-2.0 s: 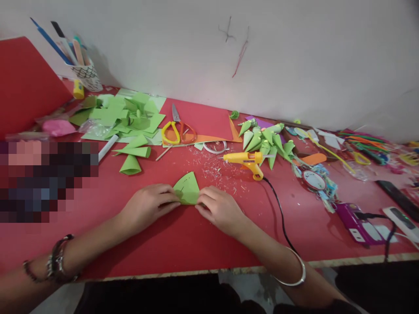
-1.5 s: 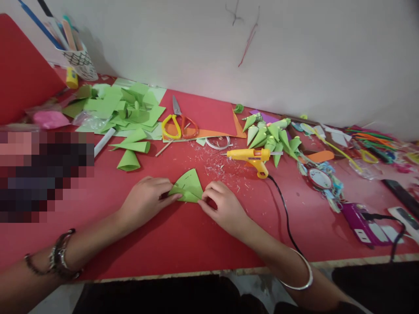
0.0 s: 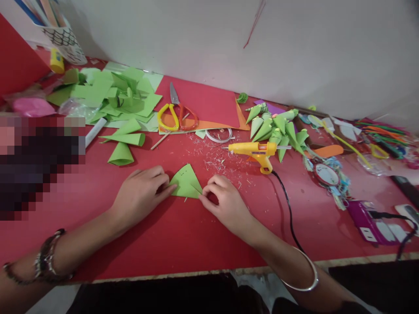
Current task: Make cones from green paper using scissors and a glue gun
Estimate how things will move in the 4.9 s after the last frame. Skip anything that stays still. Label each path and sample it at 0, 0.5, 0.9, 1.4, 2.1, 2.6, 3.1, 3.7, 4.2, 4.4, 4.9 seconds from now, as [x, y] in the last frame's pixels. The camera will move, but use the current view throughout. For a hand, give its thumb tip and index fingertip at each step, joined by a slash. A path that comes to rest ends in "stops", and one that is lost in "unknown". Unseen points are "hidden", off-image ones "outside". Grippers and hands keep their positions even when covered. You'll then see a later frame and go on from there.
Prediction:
left hand: [175, 185]/[161, 192] [176, 186]/[167, 184] [173, 186]/[187, 179] [187, 200]/[190, 192] [182, 186]/[185, 174] [182, 204]/[198, 196] [156, 221]/[177, 200] [150, 216]/[171, 200] [162, 206]/[173, 191] [176, 195]/[176, 163] [171, 204]/[178, 205]
right hand: [202, 195]/[205, 201] [208, 197]/[206, 197] [216, 199]/[206, 196] [205, 200]/[205, 203] [203, 195]/[208, 202] [204, 195]/[205, 200] [205, 195]/[207, 199] [211, 209]/[196, 199] [218, 211]/[208, 197] [201, 206]/[201, 186] [201, 204]/[201, 205]

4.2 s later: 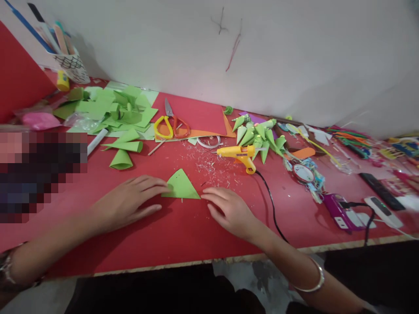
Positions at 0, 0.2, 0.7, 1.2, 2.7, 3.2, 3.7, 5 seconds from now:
left hand: [159, 205]/[169, 191] [172, 195]/[172, 166] [167, 202]/[174, 204] [168, 195]/[162, 199] [165, 195]/[158, 201] [164, 195]/[164, 187] [164, 194]/[171, 184] [147, 225]/[164, 206]
right hand: [210, 206]/[200, 195] [194, 203]/[194, 186] [194, 201]/[195, 203] [193, 200]/[192, 203] [190, 196]/[195, 202] [191, 197]/[197, 202] [192, 199]/[197, 201] [202, 199]/[194, 198]

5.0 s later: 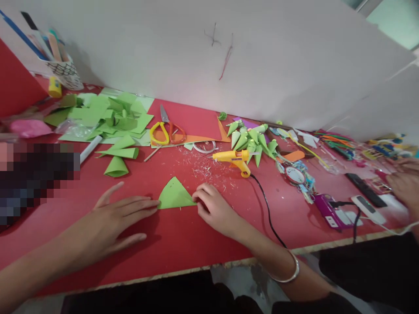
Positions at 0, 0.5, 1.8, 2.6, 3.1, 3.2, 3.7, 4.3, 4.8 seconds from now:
fan-shaped green paper piece: [175, 194] [177, 198] [170, 203] [172, 199] stops
left hand: [143, 234]/[160, 213] [165, 219]/[171, 204] [142, 247]/[164, 216] [162, 215]/[154, 222] [158, 215]/[154, 215] [157, 216]/[161, 209] [145, 233]/[166, 216] [136, 247]/[160, 218] [137, 241]/[159, 218]
right hand: [199, 204]/[191, 204] [185, 216]/[177, 199] [177, 208]/[179, 206] [174, 206]/[181, 202] [173, 205]/[183, 201] [172, 204]/[183, 201] [174, 201]/[183, 197] [165, 210]/[175, 191] [191, 195]/[184, 192]

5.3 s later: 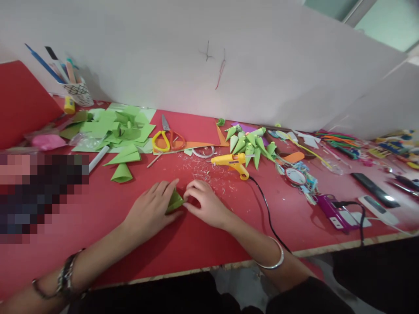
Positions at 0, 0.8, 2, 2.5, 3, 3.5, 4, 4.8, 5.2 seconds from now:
fan-shaped green paper piece: [175, 201] [184, 201] [186, 186] [183, 194] [183, 196] [180, 191] stops
left hand: [179, 207]/[179, 182] [190, 214]/[187, 200] [191, 191]/[189, 194] [192, 194]/[194, 196] [189, 190]/[189, 209] [187, 188]/[183, 204] [188, 190]/[181, 206] [187, 193]/[192, 191] [189, 190]/[187, 200]
right hand: [186, 204]/[186, 202] [183, 214]/[185, 207] [192, 195]/[194, 189] [191, 199]/[193, 188] [191, 195]/[193, 190] [189, 198]/[190, 184] [191, 194]/[191, 188] [193, 193]/[190, 186] [190, 196]/[188, 187]

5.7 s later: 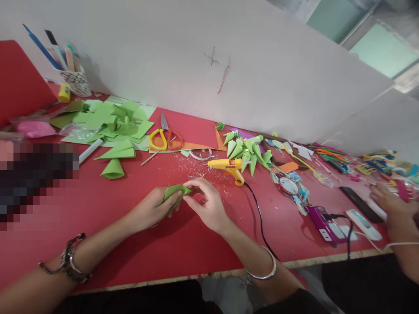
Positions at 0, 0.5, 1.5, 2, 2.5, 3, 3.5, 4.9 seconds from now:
fan-shaped green paper piece: [176, 192] [174, 197] [186, 198] [187, 209] [175, 192] [168, 219] [176, 216] [176, 190]
left hand: [181, 193]/[178, 208] [186, 206]/[178, 214] [181, 202]/[176, 219] [182, 206]/[170, 220] [169, 182]/[160, 212] [163, 197]/[158, 228] [179, 181]/[167, 198] [163, 187]/[154, 206]
right hand: [185, 196]/[183, 188] [185, 199]/[177, 185] [181, 204]/[180, 206] [173, 221]/[170, 199] [186, 208]/[189, 182] [179, 220]/[174, 207] [188, 204]/[193, 180] [173, 226]/[181, 193]

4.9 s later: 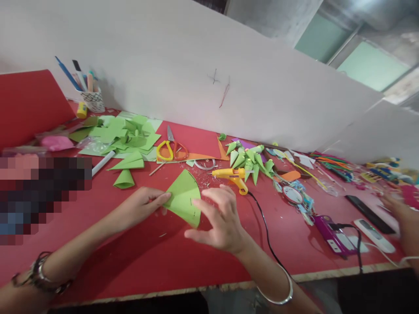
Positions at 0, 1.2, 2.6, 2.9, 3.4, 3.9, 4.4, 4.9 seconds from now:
fan-shaped green paper piece: [185, 198] [186, 225] [181, 225] [182, 224] [184, 225] [184, 224] [183, 227] [182, 228]
left hand: [172, 195]/[163, 214] [176, 240]/[180, 241] [172, 231]/[161, 237] [167, 233]/[177, 224] [168, 242]/[193, 244] [162, 243]/[190, 245] [143, 246]/[170, 245] [168, 239]/[175, 231]
right hand: [184, 233]/[192, 201] [191, 256]/[190, 243] [191, 236]/[197, 241] [192, 235]/[197, 241] [198, 239]/[198, 242] [200, 238]/[200, 242] [209, 236]/[193, 228] [191, 230]/[187, 233]

